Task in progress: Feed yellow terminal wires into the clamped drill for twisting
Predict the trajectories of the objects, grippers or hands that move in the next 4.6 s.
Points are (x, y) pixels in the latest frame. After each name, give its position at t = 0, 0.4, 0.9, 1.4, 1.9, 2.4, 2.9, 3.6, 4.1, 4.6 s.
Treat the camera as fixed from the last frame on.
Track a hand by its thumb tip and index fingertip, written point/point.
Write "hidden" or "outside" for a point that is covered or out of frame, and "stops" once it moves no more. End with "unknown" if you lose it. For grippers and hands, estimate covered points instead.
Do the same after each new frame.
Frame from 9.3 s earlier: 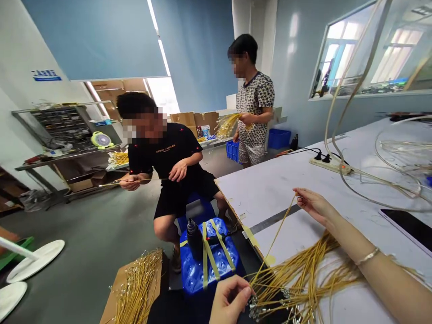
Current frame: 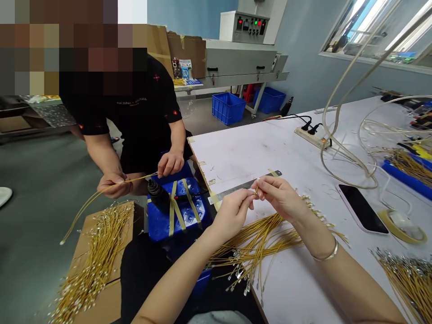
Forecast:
yellow wire with metal terminals: (252, 193) (249, 187) (242, 186) (241, 184) (246, 185) stops
left hand: (251, 195)/(255, 206) (220, 205)/(224, 211) (203, 209)/(207, 206) (203, 201)/(207, 203) (209, 201)/(208, 206) (210, 200)/(207, 206) (211, 199)/(206, 207) stops
right hand: (256, 182)/(251, 189) (287, 157)/(286, 164) (271, 156)/(274, 164) (276, 164)/(271, 163) (278, 170)/(278, 167) stops

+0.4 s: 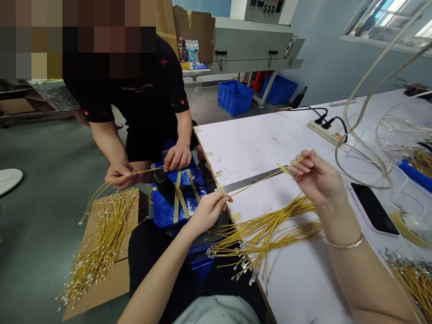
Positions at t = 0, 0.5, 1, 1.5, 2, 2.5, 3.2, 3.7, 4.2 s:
yellow wire with metal terminals: (260, 181) (250, 179) (249, 177) (254, 178) stops
left hand: (228, 197)/(232, 204) (210, 200)/(214, 197) (210, 193)/(213, 195) (216, 193)/(215, 198) (217, 192)/(214, 198) (218, 191)/(213, 198) stops
right hand: (305, 151)/(303, 159) (283, 149)/(285, 158) (286, 158)/(281, 157) (288, 165)/(288, 162) stops

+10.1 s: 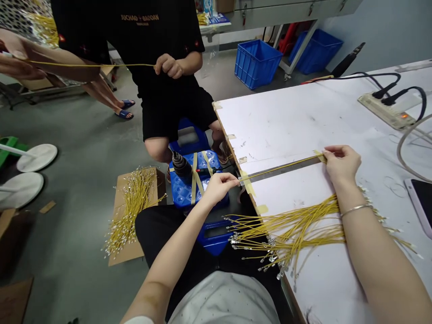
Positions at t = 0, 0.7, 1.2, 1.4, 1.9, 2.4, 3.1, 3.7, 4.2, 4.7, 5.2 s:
yellow wire with metal terminals: (282, 166) (258, 153) (219, 143) (219, 142) (218, 143) (217, 143) (220, 142) stops
left hand: (239, 182)/(239, 185) (209, 173)/(210, 177) (169, 161)/(169, 164) (168, 158)/(168, 161) (167, 157)/(169, 160) (166, 157)/(170, 159) (168, 157)/(172, 158) (169, 157)/(171, 159) (167, 155)/(169, 159) (165, 153)/(167, 159) (167, 155)/(171, 156)
right hand: (324, 152)/(325, 150) (297, 139)/(301, 134) (256, 130)/(258, 126) (256, 130)/(257, 127) (255, 131)/(255, 128) (256, 133)/(255, 133) (259, 131)/(259, 132) (257, 131)/(259, 133) (258, 132)/(260, 134) (259, 131)/(262, 134) (260, 128)/(259, 130)

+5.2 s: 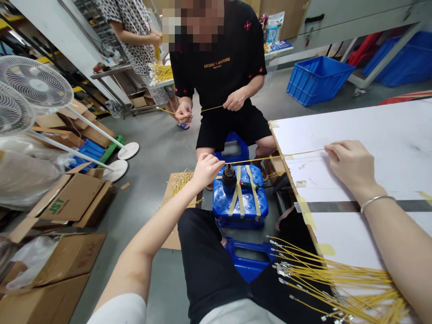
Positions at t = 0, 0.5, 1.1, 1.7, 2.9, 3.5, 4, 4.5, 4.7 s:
yellow wire with metal terminals: (275, 157) (317, 158) (378, 159) (364, 164) stops
yellow wire with metal terminals: hidden hidden hidden hidden outside hidden hidden outside (373, 192)
left hand: (224, 163)/(225, 165) (244, 168)/(249, 168) (298, 175)/(305, 167) (377, 261)/(393, 247) outside unknown
right hand: (329, 150)/(326, 151) (399, 145)/(390, 145) outside outside unknown

